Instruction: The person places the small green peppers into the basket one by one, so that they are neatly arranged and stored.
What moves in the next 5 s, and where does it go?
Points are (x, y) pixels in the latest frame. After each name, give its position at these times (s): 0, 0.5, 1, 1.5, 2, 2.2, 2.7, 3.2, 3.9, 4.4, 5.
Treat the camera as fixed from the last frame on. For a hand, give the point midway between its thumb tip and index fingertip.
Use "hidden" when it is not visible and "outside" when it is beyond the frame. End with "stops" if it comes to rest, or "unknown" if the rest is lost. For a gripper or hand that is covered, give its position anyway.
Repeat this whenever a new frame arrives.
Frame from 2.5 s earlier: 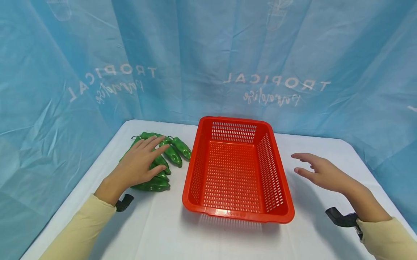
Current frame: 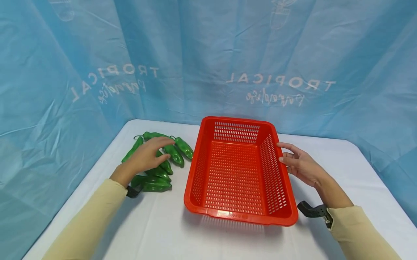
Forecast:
small green pepper: (184, 148) (184, 148) (186, 149) (185, 137) (179, 128) (178, 128) (185, 132) (194, 133) (239, 141) (247, 156) (250, 167)
left hand: (173, 151) (185, 147) (189, 149) (188, 138) (179, 130) (178, 131) (190, 132) (200, 133) (246, 141) (256, 156) (260, 165)

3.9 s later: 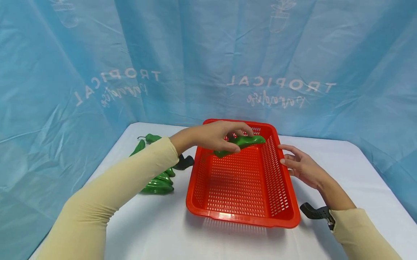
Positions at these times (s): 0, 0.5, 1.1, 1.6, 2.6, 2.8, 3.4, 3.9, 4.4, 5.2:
small green pepper: (240, 144) (249, 158) (251, 169) (250, 178) (246, 193) (244, 193) (247, 204) (248, 209) stops
left hand: (247, 144) (257, 158) (261, 168) (261, 178) (258, 192) (255, 193) (257, 203) (257, 207) (255, 194) (201, 155)

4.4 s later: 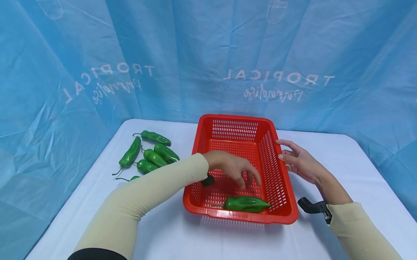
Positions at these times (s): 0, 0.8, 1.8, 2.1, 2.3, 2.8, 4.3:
small green pepper: (131, 152) (131, 152) (131, 152) (131, 152) (131, 152) (133, 153) (126, 142)
left hand: (253, 190) (197, 152) (132, 140) (123, 141) (126, 143) (134, 147) (130, 135)

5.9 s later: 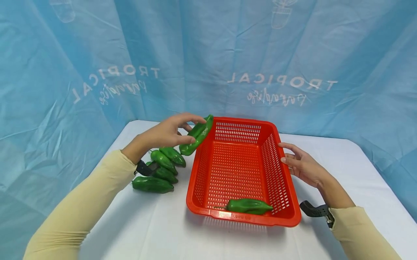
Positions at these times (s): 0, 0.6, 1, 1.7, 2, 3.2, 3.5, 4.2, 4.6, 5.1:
small green pepper: (197, 135) (218, 142) (230, 148) (240, 152) (243, 159) (248, 186) (247, 189) (248, 193) (246, 189) (246, 189)
left hand: (201, 132) (223, 140) (234, 146) (247, 150) (251, 159) (257, 188) (256, 191) (256, 196) (249, 161) (177, 128)

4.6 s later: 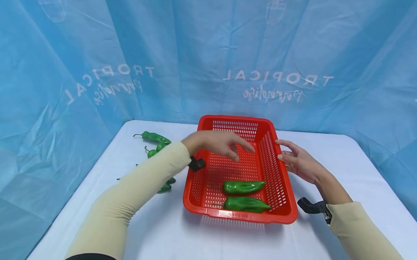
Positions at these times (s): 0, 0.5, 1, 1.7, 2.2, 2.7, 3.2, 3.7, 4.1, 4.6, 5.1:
small green pepper: (156, 138) (156, 138) (156, 137) (147, 137) (143, 138) (140, 135) (141, 123) (162, 119) (172, 113) (202, 118) (219, 124)
left hand: (245, 158) (173, 127) (157, 138) (149, 134) (149, 137) (145, 135) (148, 119) (168, 116) (178, 110) (210, 116) (227, 123)

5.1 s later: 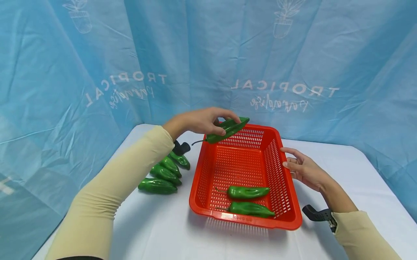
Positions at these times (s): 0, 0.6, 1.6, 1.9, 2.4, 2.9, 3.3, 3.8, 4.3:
small green pepper: (227, 129) (239, 134) (251, 162) (251, 165) (252, 173) (249, 179) (249, 181) (249, 183) (249, 185)
left hand: (233, 129) (247, 134) (259, 164) (259, 168) (260, 174) (256, 181) (255, 181) stops

